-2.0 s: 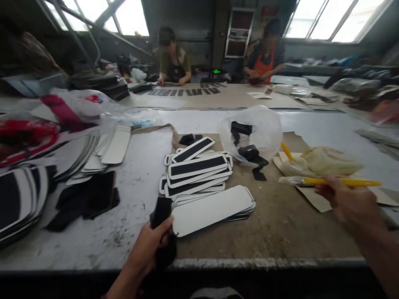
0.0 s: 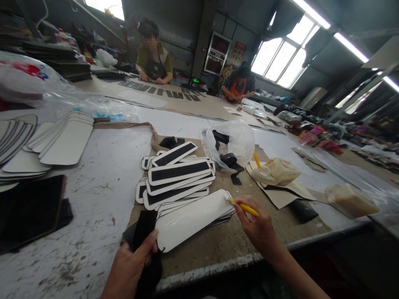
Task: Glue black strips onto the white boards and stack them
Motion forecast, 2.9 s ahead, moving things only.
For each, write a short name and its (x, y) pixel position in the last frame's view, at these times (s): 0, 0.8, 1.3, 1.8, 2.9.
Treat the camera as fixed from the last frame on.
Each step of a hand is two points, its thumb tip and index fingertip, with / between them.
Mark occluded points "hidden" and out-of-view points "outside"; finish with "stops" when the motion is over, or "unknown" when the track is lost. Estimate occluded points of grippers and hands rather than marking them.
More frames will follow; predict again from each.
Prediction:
yellow-handled glue brush: (242, 206) (202, 229) (248, 201) (268, 203) (219, 277)
bunch of black strips: (146, 245) (144, 248) (147, 241) (145, 241) (178, 295)
left hand: (159, 228)/(152, 250) (157, 229)/(151, 252) (160, 228)/(152, 250) (163, 225)/(152, 247) (193, 282)/(196, 295)
right hand: (237, 206)/(234, 206) (202, 225)/(201, 227) (244, 199)/(242, 199) (263, 200)/(259, 199) (190, 264)/(196, 262)

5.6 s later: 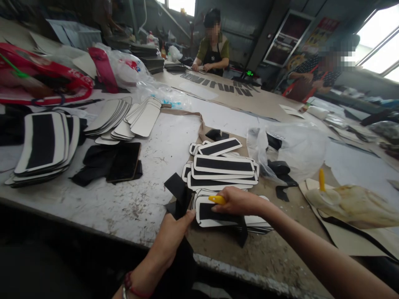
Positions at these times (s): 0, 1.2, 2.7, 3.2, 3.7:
yellow-handled glue brush: (221, 200) (211, 200) (212, 201) (213, 202) (211, 207)
black fabric strip: (226, 218) (232, 217) (235, 217) (235, 221) (233, 226)
right hand: (214, 211)/(228, 210) (212, 213)/(214, 206) (215, 216)/(214, 204) (216, 218)/(215, 205) (213, 222)/(216, 207)

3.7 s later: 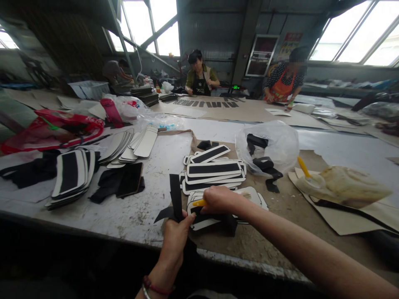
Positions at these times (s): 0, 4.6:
yellow-handled glue brush: (201, 203) (279, 203)
bunch of black strips: (176, 209) (169, 205)
white rounded board: (226, 207) (214, 218)
left hand: (196, 212)/(188, 217) (184, 214)/(184, 212)
right hand: (202, 215)/(206, 204) (260, 195)/(273, 207)

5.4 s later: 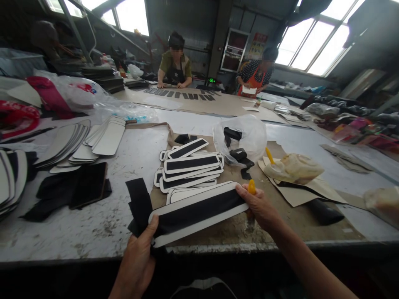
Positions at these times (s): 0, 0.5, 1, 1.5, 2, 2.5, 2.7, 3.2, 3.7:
yellow-handled glue brush: (251, 198) (249, 197) (248, 201) (243, 185) (234, 161) (254, 167) (247, 174) (201, 193) (234, 188)
bunch of black strips: (140, 213) (147, 211) (152, 202) (150, 195) (150, 169) (149, 197) (157, 204) (160, 206) (164, 207)
white rounded board: (199, 213) (204, 208) (198, 206) (198, 200) (195, 172) (192, 167) stops
black fabric strip: (199, 213) (204, 208) (198, 206) (198, 200) (195, 172) (192, 167) stops
left hand: (161, 213)/(160, 204) (166, 210)/(164, 214) (173, 206)/(164, 209) (170, 196)/(162, 198) (162, 162)/(160, 174) (166, 194)/(159, 205) (173, 199)/(166, 207) unknown
right hand: (237, 187)/(244, 198) (235, 185)/(242, 196) (233, 184)/(241, 193) (227, 179)/(236, 187) (219, 154)/(228, 164) (247, 152)/(244, 162) (251, 161)/(243, 171) (203, 182)/(204, 190) (231, 181)/(233, 186)

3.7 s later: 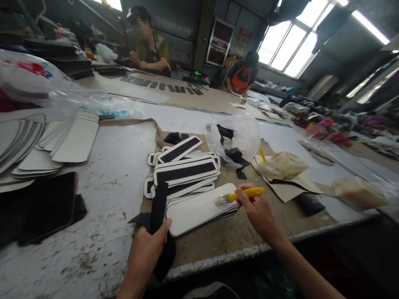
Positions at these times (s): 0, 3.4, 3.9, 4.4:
yellow-handled glue brush: (239, 195) (284, 158) (302, 163) (240, 194)
right hand: (237, 188)/(237, 192) (279, 157)/(281, 160) (302, 158)/(301, 161) (241, 189)/(238, 190)

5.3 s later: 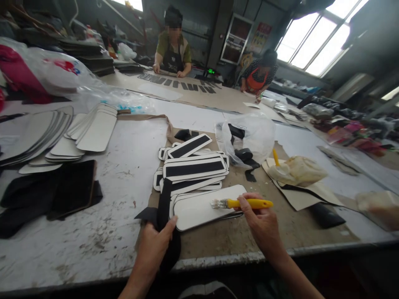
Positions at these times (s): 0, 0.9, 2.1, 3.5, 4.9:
yellow-handled glue brush: (242, 203) (278, 196) (208, 239) (216, 204) (195, 202)
bunch of black strips: (164, 220) (166, 217) (170, 252) (157, 224) (162, 214)
black fabric strip: hidden hidden (174, 230) (219, 226) (211, 216)
left hand: (176, 214)/(168, 226) (179, 215)/(168, 234) (179, 255)/(187, 257) (176, 220)/(171, 230) (179, 213)/(174, 225)
right hand: (240, 198)/(240, 199) (274, 192)/(272, 193) (181, 222)/(191, 229) (211, 213)/(219, 216) (200, 210)/(200, 208)

